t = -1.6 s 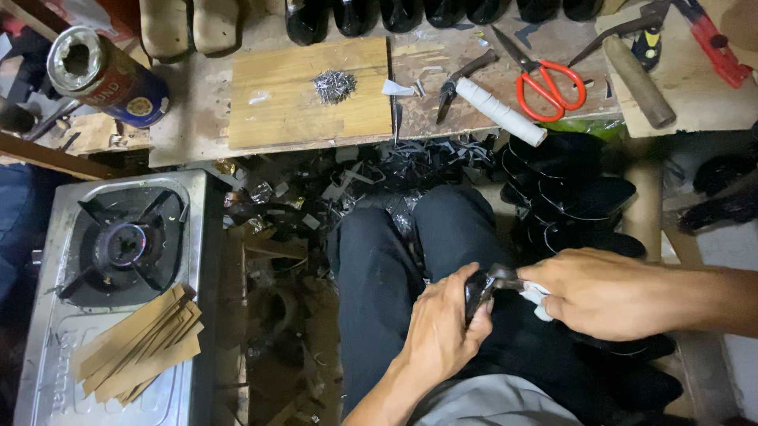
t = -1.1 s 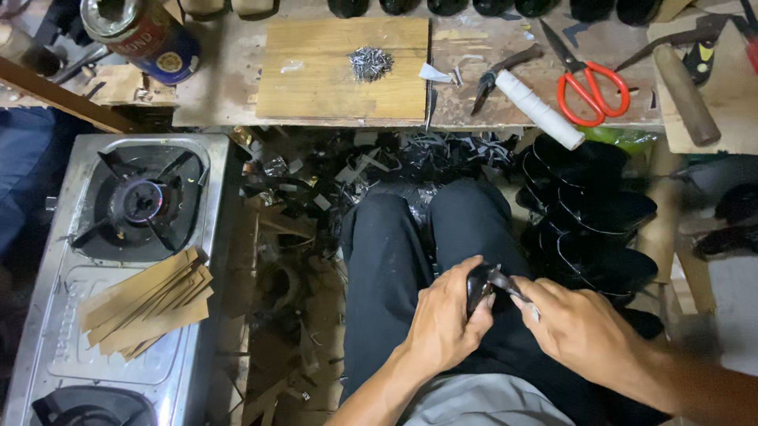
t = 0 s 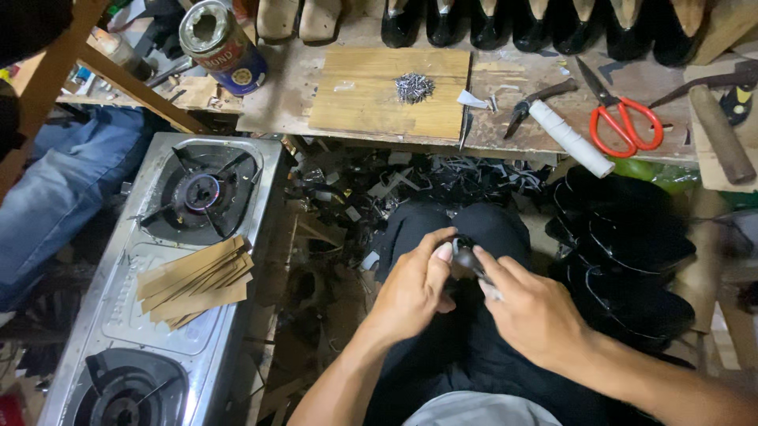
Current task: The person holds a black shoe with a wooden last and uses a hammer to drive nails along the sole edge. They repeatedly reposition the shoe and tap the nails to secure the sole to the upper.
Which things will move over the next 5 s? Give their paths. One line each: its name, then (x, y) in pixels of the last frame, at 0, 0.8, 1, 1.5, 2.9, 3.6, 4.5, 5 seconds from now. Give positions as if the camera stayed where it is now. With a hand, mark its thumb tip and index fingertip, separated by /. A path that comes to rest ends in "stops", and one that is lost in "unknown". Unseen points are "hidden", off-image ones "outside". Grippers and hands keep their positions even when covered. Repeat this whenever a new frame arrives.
black shoe on a wooden last: (458, 254) (451, 264) (448, 264) (453, 280) (450, 290) (442, 285) (441, 287) (425, 281)
pincers with white taped handles: (482, 276) (481, 270) (476, 281) (498, 305) (488, 302) (476, 304) (470, 300) (448, 303)
left hand: (446, 249)/(455, 233) (445, 273)/(451, 237) (441, 260)/(451, 236) (450, 292)/(450, 254) (455, 305)/(452, 261) (434, 292)/(439, 259) (428, 291)/(432, 256) (409, 282)/(421, 258)
right hand: (490, 296)/(481, 263) (502, 284)/(475, 245) (487, 295)/(470, 253) (509, 317)/(482, 311) (518, 325)/(473, 283) (485, 324)/(462, 279) (491, 317)/(462, 276) (454, 319)/(443, 278)

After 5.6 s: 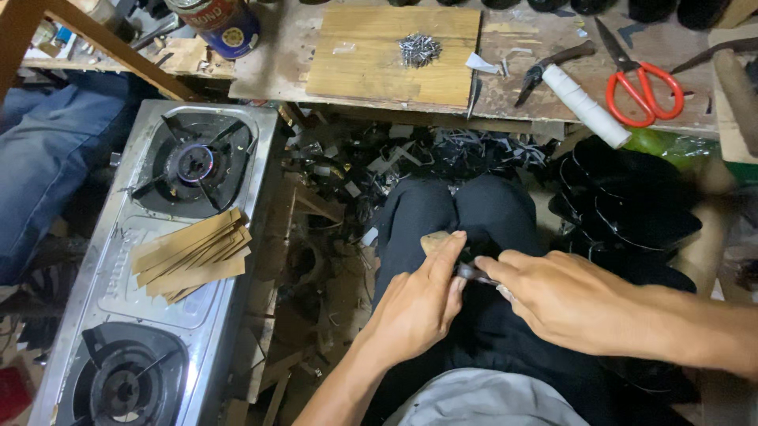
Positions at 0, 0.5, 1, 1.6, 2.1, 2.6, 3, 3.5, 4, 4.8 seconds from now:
black shoe on a wooden last: (454, 260) (458, 246) (458, 254) (453, 266) (452, 269) (456, 273) (455, 268) (459, 263) (456, 255) (434, 275)
pincers with white taped handles: (493, 284) (476, 280) (469, 288) (467, 307) (468, 317) (488, 331) (477, 334) (477, 325) (479, 313) (466, 330)
left hand: (458, 285)/(456, 233) (441, 262)/(450, 232) (438, 269)/(445, 244) (437, 287)/(442, 257) (436, 299)/(437, 264) (444, 308)/(445, 275) (434, 296)/(438, 270) (443, 300)/(443, 274) (430, 275)/(433, 254) (407, 241)/(420, 233)
right hand: (514, 304)/(479, 263) (484, 290)/(473, 253) (477, 301)/(470, 265) (469, 320)/(463, 279) (466, 331)/(466, 297) (478, 335)/(489, 346) (470, 341)/(475, 355) (473, 330)/(482, 338) (475, 319)/(487, 321) (477, 321)/(472, 301)

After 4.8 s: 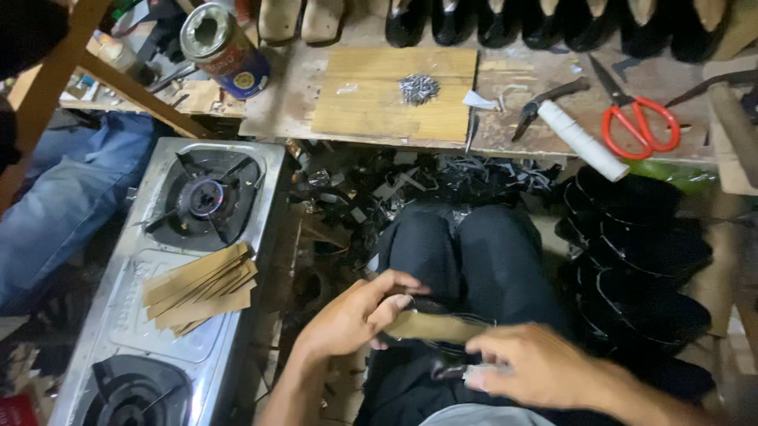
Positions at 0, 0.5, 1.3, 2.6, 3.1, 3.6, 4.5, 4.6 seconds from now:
black shoe on a wooden last: (434, 327) (485, 288) (479, 270) (471, 277) (473, 274) (473, 279) (475, 331) (477, 334)
pincers with white taped handles: (471, 374) (488, 374) stops
hammer with a white wrapped handle: (570, 131) (572, 121) (690, 305) (527, 255) (616, 270) (543, 268) (565, 309) (577, 297)
left hand: (404, 294)/(418, 283) (466, 185)/(502, 214) (471, 177)/(497, 207) (452, 170)/(491, 209) (456, 176)/(492, 209) (455, 175)/(491, 210) (441, 258)/(475, 287) (445, 261)/(478, 294)
right hand: (479, 376)/(474, 352) (551, 112)/(564, 81) (588, 270)/(581, 271) (522, 269)/(531, 253) (540, 260)/(546, 260) (529, 273)/(543, 255) (565, 333)/(563, 302) (561, 331)/(558, 296)

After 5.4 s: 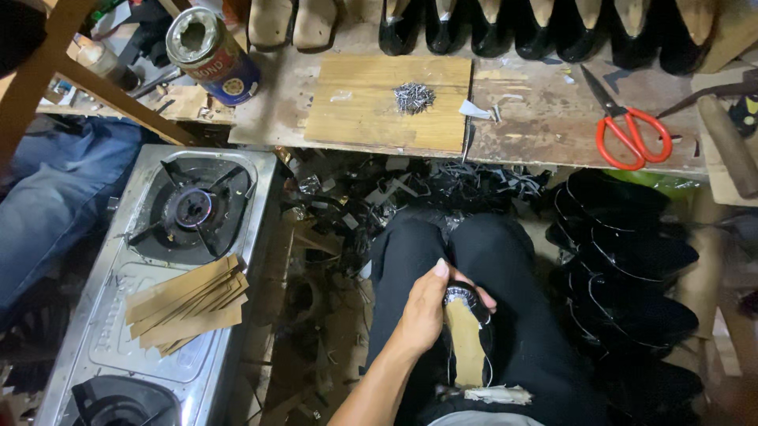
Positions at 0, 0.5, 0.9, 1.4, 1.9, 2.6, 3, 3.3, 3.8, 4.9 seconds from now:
black shoe on a wooden last: (468, 335) (490, 286) (495, 307) (489, 310) (486, 314) (492, 316) (496, 311) (485, 289) (527, 309) (432, 297)
hammer with a white wrapped handle: hidden hidden hidden hidden hidden (661, 274) (562, 140) (544, 131) stops
left hand: (439, 261)/(472, 294) (477, 218)/(502, 250) (487, 240)/(512, 277) (477, 239)/(500, 271) (473, 244)/(498, 276) (478, 244)/(504, 273) (472, 234)/(499, 262) (414, 213)/(451, 228) (489, 313)/(490, 255) (419, 262)/(385, 217)
right hand: (637, 335)/(628, 301) (623, 330)/(623, 293) (614, 326)/(619, 288) (591, 321)/(594, 287) (603, 324)/(609, 290) (672, 312)/(685, 283) (584, 169)/(597, 136) (558, 211)/(574, 174) (548, 298)/(547, 231) (494, 410)/(475, 369)

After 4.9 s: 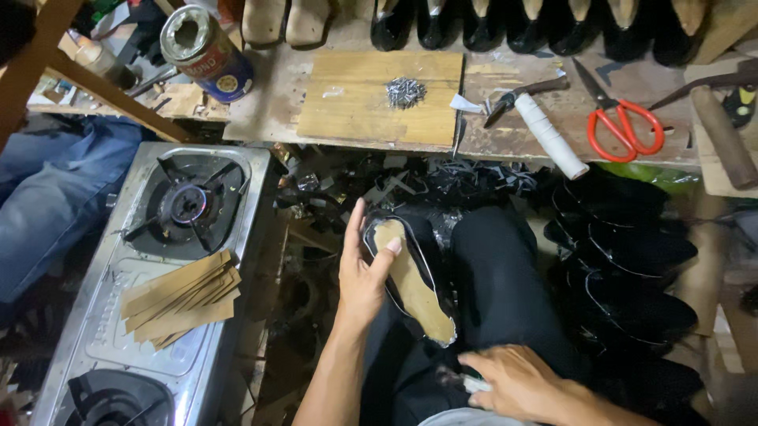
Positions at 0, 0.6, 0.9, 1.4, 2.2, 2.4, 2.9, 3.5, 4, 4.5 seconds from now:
black shoe on a wooden last: (410, 280) (471, 332) (485, 343) (464, 342) (436, 292) (438, 297) (465, 309) (475, 317) (474, 318) (490, 324)
pincers with white taped handles: (474, 383) (514, 330) (515, 302) (496, 298) (423, 72) (436, 115) (520, 306) (522, 308) (525, 336) (548, 332)
left hand: (396, 245)/(364, 201) (472, 305)/(451, 254) (495, 318)/(474, 261) (462, 309)/(446, 258) (433, 263)/(417, 219) (437, 266)/(420, 222) (470, 296)/(454, 239) (480, 299)/(465, 242) (478, 295)/(465, 245) (502, 321)/(494, 260)
right hand: (477, 398)/(459, 357) (522, 349)/(508, 333) (551, 320)/(532, 273) (506, 311)/(507, 298) (410, 69)/(413, 55) (409, 110)/(420, 125) (517, 311)/(516, 322) (503, 307)/(505, 318) (527, 344)/(508, 332) (540, 337)/(540, 344)

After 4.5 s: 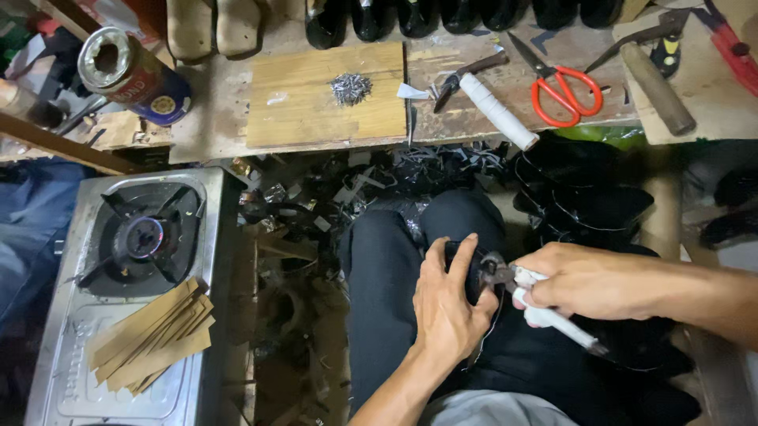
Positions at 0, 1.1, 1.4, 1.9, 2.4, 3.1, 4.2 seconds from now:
black shoe on a wooden last: (476, 298) (462, 313) (470, 302) (464, 298) (462, 267) (465, 277) (150, 195)
pincers with white taped handles: (533, 296) (505, 308) (531, 303) (536, 298) (535, 277) (552, 278) (483, 281)
left hand: (487, 294)/(470, 235) (451, 289)/(445, 248) (466, 292)/(460, 252) (439, 290)/(426, 242) (444, 318)/(431, 267) (448, 324)/(434, 273) (206, 245)/(154, 223)
right hand: (525, 302)/(526, 309) (501, 303)/(482, 306) (519, 292)/(509, 309) (528, 292)/(524, 310) (533, 276)/(517, 277) (549, 269)/(531, 278) (476, 286)/(460, 268)

